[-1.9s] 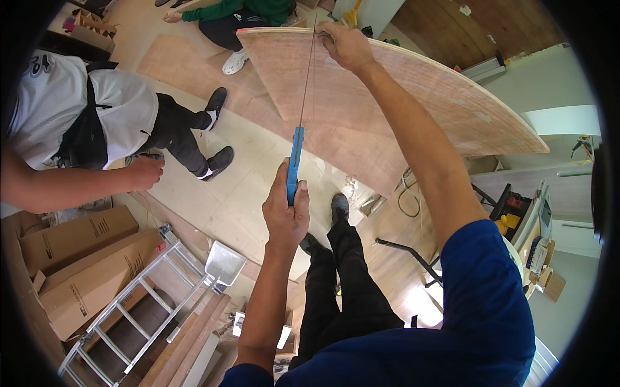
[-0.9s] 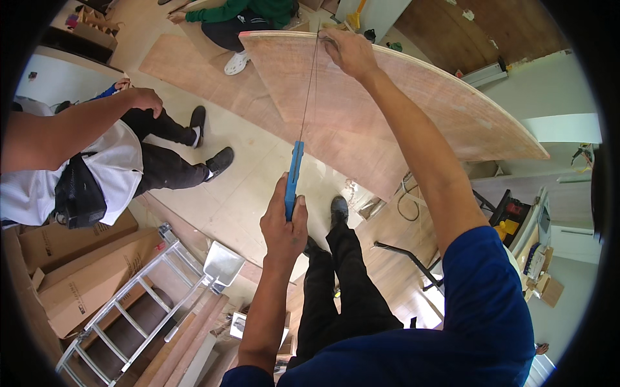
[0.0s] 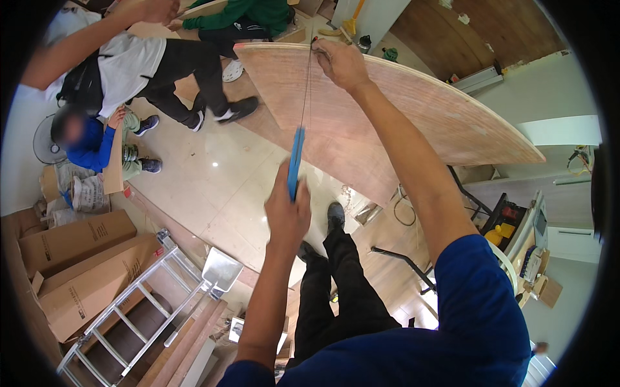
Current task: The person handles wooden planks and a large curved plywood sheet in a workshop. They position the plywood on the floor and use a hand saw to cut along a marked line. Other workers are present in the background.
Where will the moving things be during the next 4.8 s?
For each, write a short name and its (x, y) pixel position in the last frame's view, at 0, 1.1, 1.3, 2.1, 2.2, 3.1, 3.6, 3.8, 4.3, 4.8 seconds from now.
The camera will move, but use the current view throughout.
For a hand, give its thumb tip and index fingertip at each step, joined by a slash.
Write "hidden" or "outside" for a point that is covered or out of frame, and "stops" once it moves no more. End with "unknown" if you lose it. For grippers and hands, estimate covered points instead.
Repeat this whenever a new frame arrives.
hand saw with blue handle: (300, 130) (291, 157) (299, 106) (291, 156) (297, 142) (301, 116) (301, 121) (299, 122) (305, 108) (305, 101)
left hand: (300, 177)/(287, 156) (292, 198)/(280, 170) (300, 161)/(289, 132) (296, 195)/(284, 167) (301, 183)/(290, 155) (305, 163)/(293, 134) (305, 168)/(292, 142) (301, 175)/(289, 148) (305, 164)/(294, 138) (305, 155)/(295, 127)
right hand: (317, 53)/(316, 47) (319, 55)/(317, 48) (318, 55)/(317, 48) (319, 55)/(317, 48) (319, 55)/(318, 47) (321, 58)/(324, 31) (327, 65)/(329, 56) stops

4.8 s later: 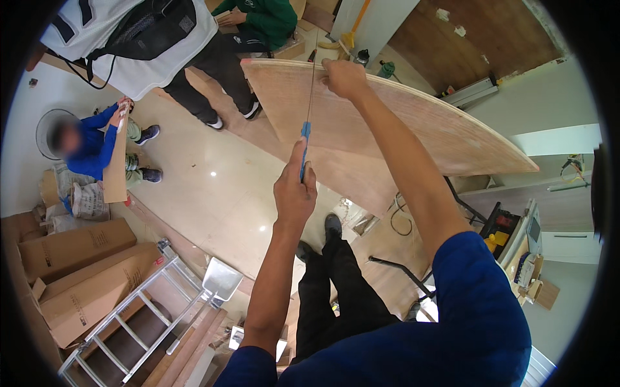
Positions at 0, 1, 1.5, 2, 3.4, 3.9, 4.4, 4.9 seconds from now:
hand saw with blue handle: (307, 124) (300, 155) (292, 177) (303, 135) (299, 168) (314, 94) (313, 90) (308, 93)
left hand: (307, 175)/(298, 149) (300, 191)/(291, 164) (297, 209)/(284, 182) (305, 181)/(293, 152) (304, 198)/(291, 170) (318, 134)/(304, 109) (316, 129)/(306, 105) (310, 121)/(298, 95)
right hand: (325, 83)/(329, 73) (326, 84)/(328, 75) (323, 88)/(327, 77) (324, 90)/(326, 81) (323, 86)/(328, 76) (322, 84)/(329, 76) (325, 85)/(333, 75) (327, 74)/(330, 61)

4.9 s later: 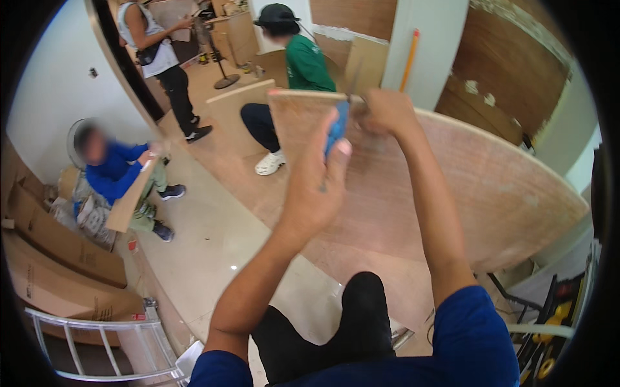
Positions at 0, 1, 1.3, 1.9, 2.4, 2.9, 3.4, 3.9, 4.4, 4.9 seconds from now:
hand saw with blue handle: (343, 108) (325, 211) (341, 156) (337, 178) (347, 128) (351, 112) (354, 107) (349, 107) (345, 112) (344, 131)
left hand: (343, 147)/(330, 116) (317, 251)/(310, 219) (335, 211)/(326, 176) (330, 232)/(324, 198) (342, 183)/(336, 148) (346, 150)/(340, 118) (354, 148)/(345, 114) (355, 138)/(343, 112) (351, 162)/(337, 128) (344, 200)/(327, 169)
right hand: (366, 122)/(369, 109) (364, 122)/(368, 103) (363, 122)/(369, 102) (364, 117)/(369, 102) (363, 120)/(370, 104) (361, 121)/(370, 102) (364, 118)/(370, 100) (368, 121)/(371, 100) (361, 144)/(369, 130) (368, 136)/(371, 127)

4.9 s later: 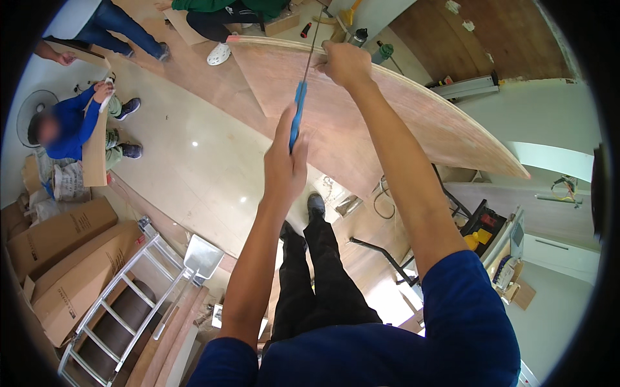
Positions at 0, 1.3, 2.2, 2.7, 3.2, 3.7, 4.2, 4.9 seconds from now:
hand saw with blue handle: (302, 85) (283, 179) (306, 69) (306, 65) (309, 61) (306, 83) (309, 54) (297, 116)
left hand: (302, 146)/(288, 119) (285, 219)/(271, 189) (305, 121)/(294, 90) (301, 120)/(290, 93) (304, 110)/(293, 79) (303, 142)/(290, 108) (307, 102)/(296, 73) (294, 171)/(281, 133)

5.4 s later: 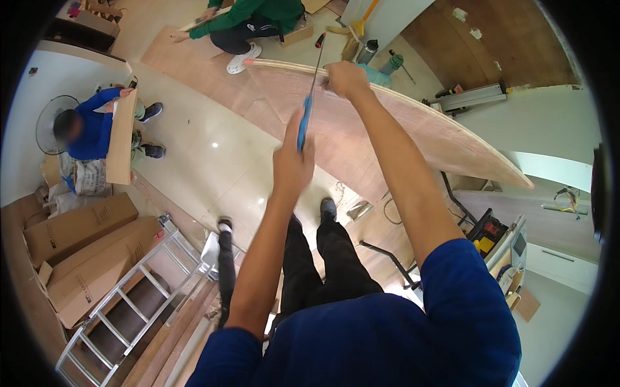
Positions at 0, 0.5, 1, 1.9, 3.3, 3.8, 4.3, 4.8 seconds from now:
hand saw with blue handle: (309, 99) (314, 75) (315, 76) (288, 170) (296, 144) (313, 87) stops
left hand: (308, 144)/(297, 116) (313, 119)/(302, 93) (310, 125)/(301, 99) (287, 209)/(278, 175) (291, 188)/(282, 163) (309, 132)/(300, 108) (308, 125)/(301, 100) (309, 124)/(302, 98)

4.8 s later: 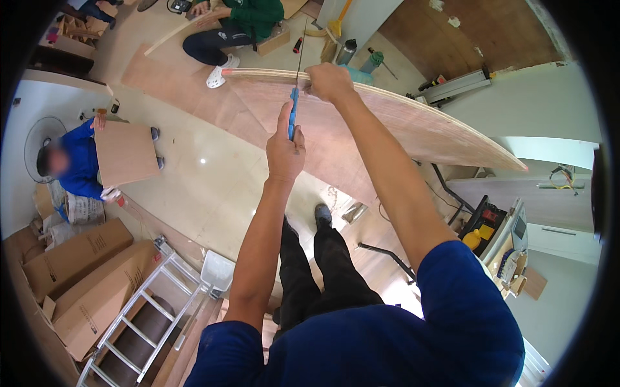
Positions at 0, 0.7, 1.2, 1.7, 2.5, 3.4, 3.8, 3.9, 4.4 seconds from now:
hand saw with blue handle: (295, 90) (293, 94) (297, 80) (290, 110) (293, 102) (281, 162) (280, 176) (274, 190) (279, 180)
left hand: (294, 134)/(284, 108) (293, 141)/(283, 113) (297, 124)/(286, 99) (291, 152)/(281, 123) (296, 151)/(282, 125) (283, 191)/(272, 166) (282, 212)/(269, 188) (279, 224)/(266, 198) (283, 216)/(268, 189)

